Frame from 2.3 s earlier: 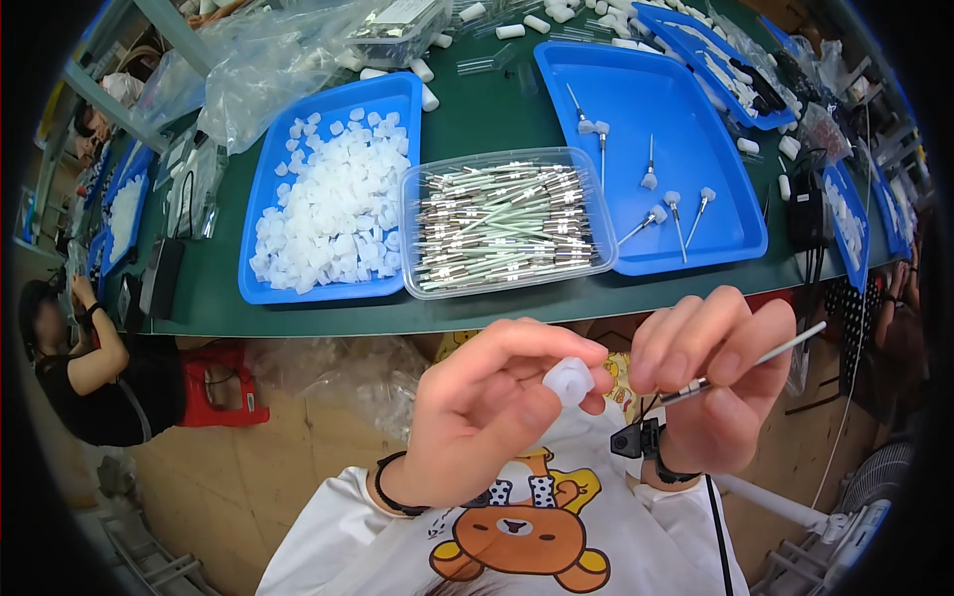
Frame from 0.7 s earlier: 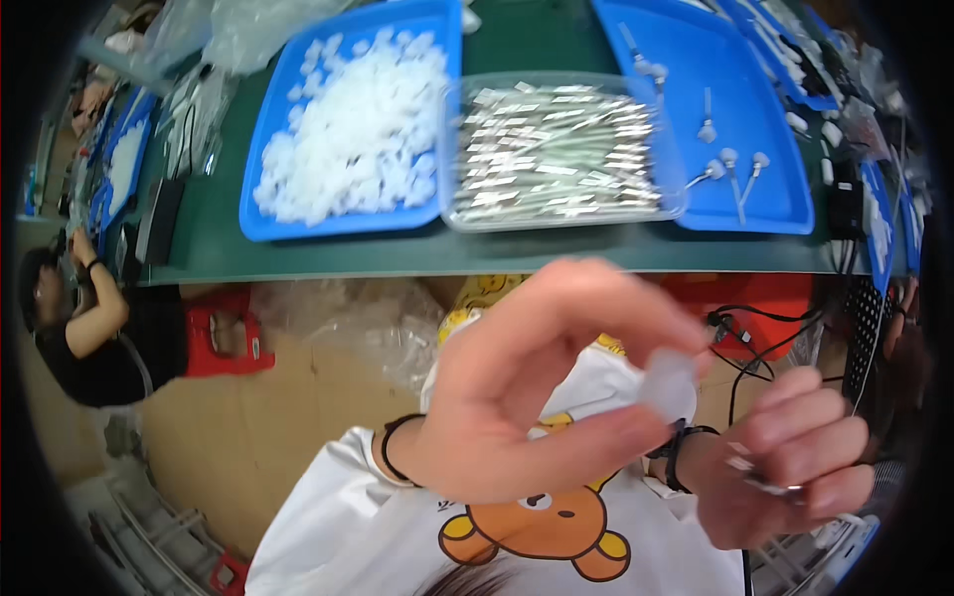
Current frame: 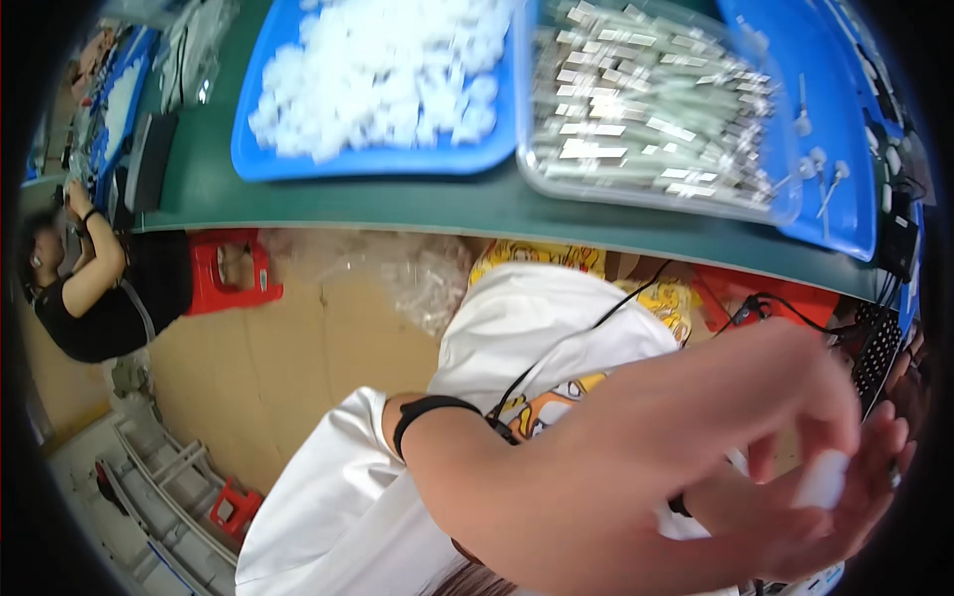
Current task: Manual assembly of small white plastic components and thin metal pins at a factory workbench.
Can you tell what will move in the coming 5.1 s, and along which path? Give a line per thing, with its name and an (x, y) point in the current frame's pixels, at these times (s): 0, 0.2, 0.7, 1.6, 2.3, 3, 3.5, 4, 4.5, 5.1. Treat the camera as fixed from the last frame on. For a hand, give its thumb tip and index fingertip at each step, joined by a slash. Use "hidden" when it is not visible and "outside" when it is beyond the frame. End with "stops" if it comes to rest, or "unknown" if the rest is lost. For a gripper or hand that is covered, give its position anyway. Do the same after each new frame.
white plastic cap: (821, 480) (729, 390) (688, 421) (670, 413) (652, 385) (643, 392) (663, 414) (680, 406) (687, 376) (683, 370)
metal pin with pale green stem: hidden (841, 479) (766, 511) (746, 503) (721, 496) (715, 493) (734, 495) (747, 338) (725, 307) (737, 309)
left hand: (737, 460)/(797, 352) (723, 448)/(778, 348) (715, 472)/(751, 412) (702, 467)/(720, 393) (710, 464)/(696, 356) (674, 448)/(711, 378) (685, 442)/(719, 429) (701, 485)/(745, 375) (703, 400)/(751, 344) (699, 391)/(741, 335)

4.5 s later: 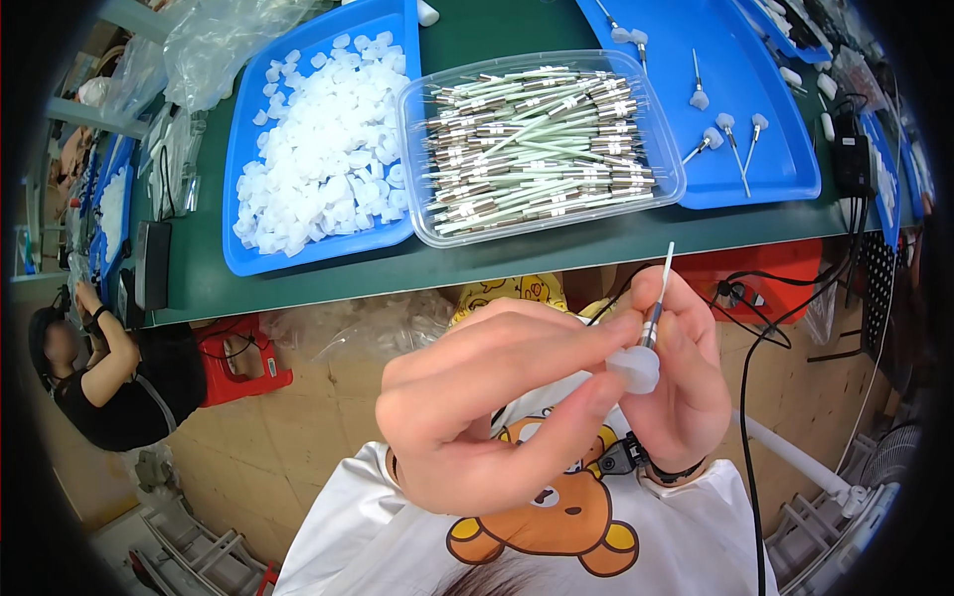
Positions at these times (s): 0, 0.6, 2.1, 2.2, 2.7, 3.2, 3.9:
white plastic cap: (634, 370) (627, 367) hidden hidden hidden hidden (741, 133)
metal pin with pale green stem: (659, 298) (669, 296) hidden (716, 99) stops
metal pin with pale green stem: hidden hidden hidden hidden hidden (701, 50) (813, 123)
left hand: (590, 380)/(615, 323) (590, 375)/(611, 318) (327, 217)/(322, 190) (323, 196)/(311, 170) (357, 175)/(350, 153) (348, 160)/(335, 162) (587, 595)/(680, 545)
right hand: (668, 326)/(633, 286) (671, 324)/(650, 285) (694, 107)/(683, 63) (636, 113)/(611, 71) (641, 77)/(639, 53) (660, 83)/(650, 55) (798, 140)/(788, 148)

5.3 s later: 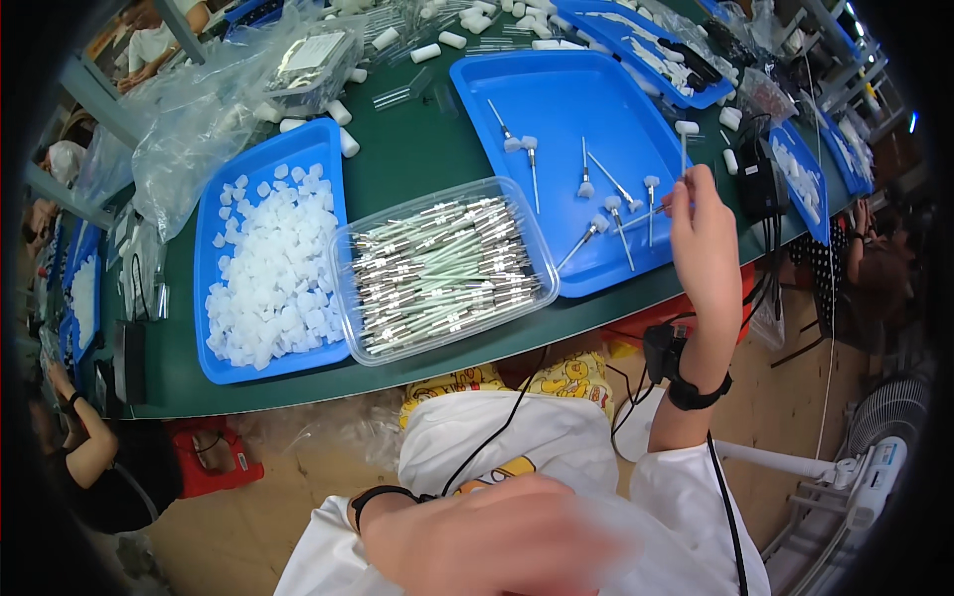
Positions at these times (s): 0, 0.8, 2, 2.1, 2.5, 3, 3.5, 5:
white plastic cap: hidden (449, 383) (491, 447) (493, 455) (505, 469) (498, 469) (499, 469) (528, 433)
metal pin with pale green stem: (684, 164) (615, 168) (550, 501) (543, 500) (552, 504) (533, 513) (514, 506) (549, 385)
left hand: (571, 558)/(598, 576) (449, 392)/(451, 373) (472, 481)/(434, 438) (476, 494)/(431, 451) (506, 512)/(431, 469) (502, 500)/(437, 477) (500, 492)/(441, 463) (496, 438)/(486, 408)
right hand: (682, 186)/(684, 189) (635, 186)/(645, 181) (511, 508)/(530, 471) (507, 509)/(524, 471) (510, 519)/(539, 477) (514, 532)/(541, 476) (504, 541)/(531, 474) (536, 397)/(529, 402)

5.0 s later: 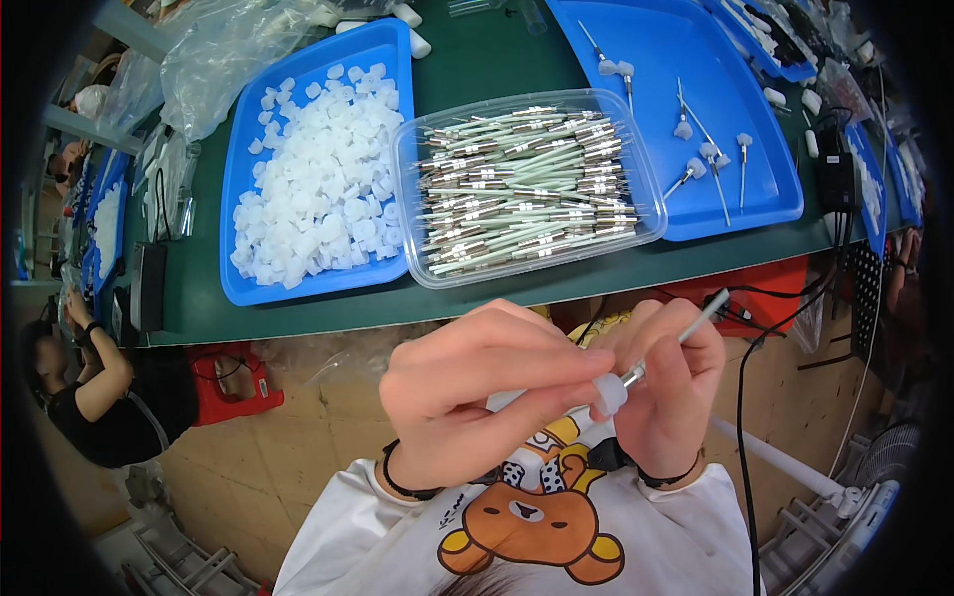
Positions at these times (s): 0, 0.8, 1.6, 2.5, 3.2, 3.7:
white plastic cap: (608, 393) (582, 399) hidden (721, 95) stops
metal pin with pale green stem: (675, 338) (671, 360) (698, 91) (696, 73) stops
white plastic cap: hidden hidden hidden hidden (338, 214) (521, 338)
metal pin with pale green stem: hidden hidden hidden (688, 78) (702, 190) (727, 309)
left hand: (589, 398)/(587, 359) (568, 384)/(588, 350) outside (341, 230)/(329, 200) (355, 235)/(334, 196) (535, 380)/(493, 300)
right hand: (643, 351)/(631, 356) (602, 377)/(612, 370) (730, 124)/(749, 152) (666, 152)/(667, 98) (673, 228)/(667, 180) (672, 355)/(712, 278)

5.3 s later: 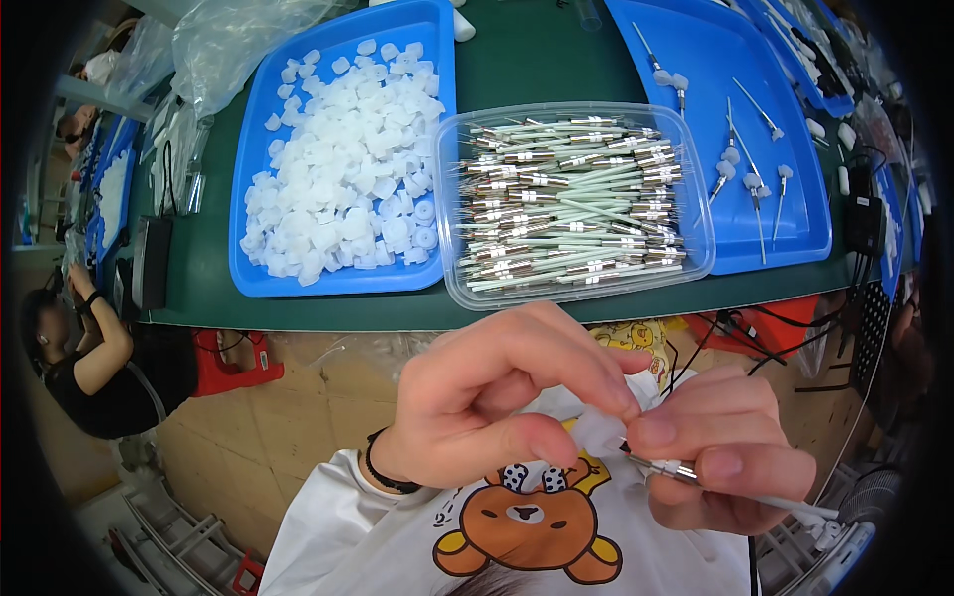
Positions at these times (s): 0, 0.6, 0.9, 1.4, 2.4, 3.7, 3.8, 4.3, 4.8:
white plastic cap: (599, 434) (601, 423) (598, 421) (592, 420) (581, 411) (584, 413) (585, 411) (586, 402) (581, 391)
metal pin with pale green stem: (723, 486) (715, 487) (712, 492) (691, 498) (684, 479) (677, 488) (677, 488) (679, 481) (671, 467)
left hand: (565, 448)/(604, 385) (568, 427)/(594, 378) (559, 431)/(581, 379) (544, 435)/(585, 370) (534, 427)/(593, 365) (543, 436)/(599, 363) (543, 410)/(591, 375) (536, 403)/(589, 363) (528, 405)/(573, 341)
right hand: (632, 479)/(707, 469) (629, 469)/(711, 460) (624, 470)/(706, 466) (616, 469)/(686, 496) (609, 459)/(670, 466) (611, 463)/(661, 473) (612, 464)/(656, 473) (613, 457)/(663, 464) (608, 452)/(662, 446)

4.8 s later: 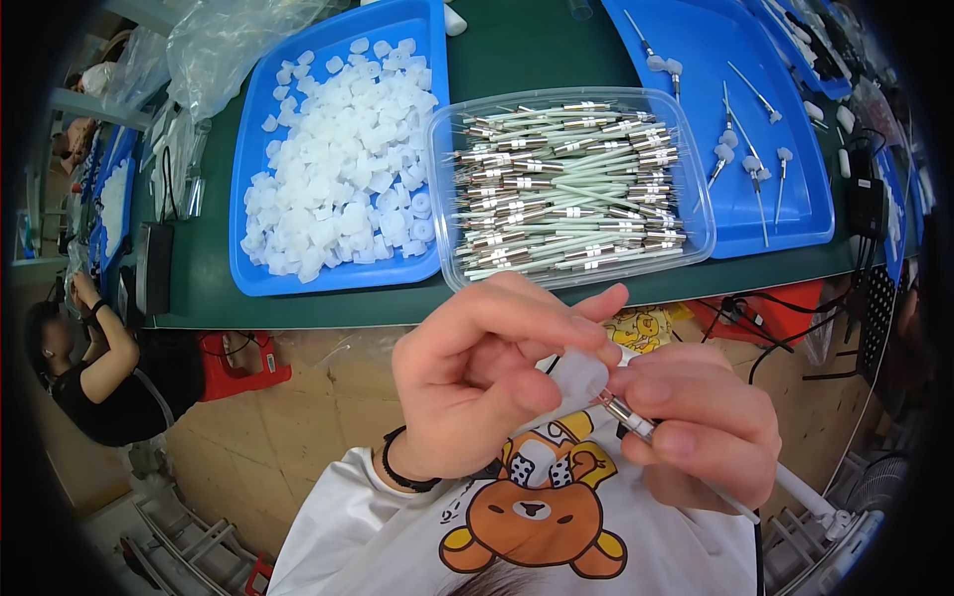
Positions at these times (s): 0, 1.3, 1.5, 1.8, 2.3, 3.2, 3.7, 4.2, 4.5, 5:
white plastic cap: (580, 377) (580, 371) (587, 389) (596, 402) (604, 389) (643, 383) (624, 422) (612, 421) (666, 413) (688, 430)
metal pin with pale green stem: (677, 456) (674, 452) (691, 457) (693, 460) (710, 411) (700, 336) (698, 370) (692, 375) (694, 341) (660, 360)
left hand: (523, 391)/(572, 326) (533, 362)/(586, 331) (552, 399)/(586, 341) (575, 434)/(585, 364) (607, 422)/(605, 338) (617, 374)/(617, 365) (610, 413)/(617, 394) (601, 410)/(607, 394) (655, 436)/(652, 402) (660, 462)/(670, 393)
right hand: (612, 442)/(667, 433) (613, 422)/(650, 426) (620, 431)/(668, 430) (602, 448)/(670, 437) (626, 419)/(667, 386) (678, 357)/(669, 337) (652, 412)/(654, 385) (633, 415)/(636, 390) (689, 358)/(658, 372) (678, 351)/(629, 407)

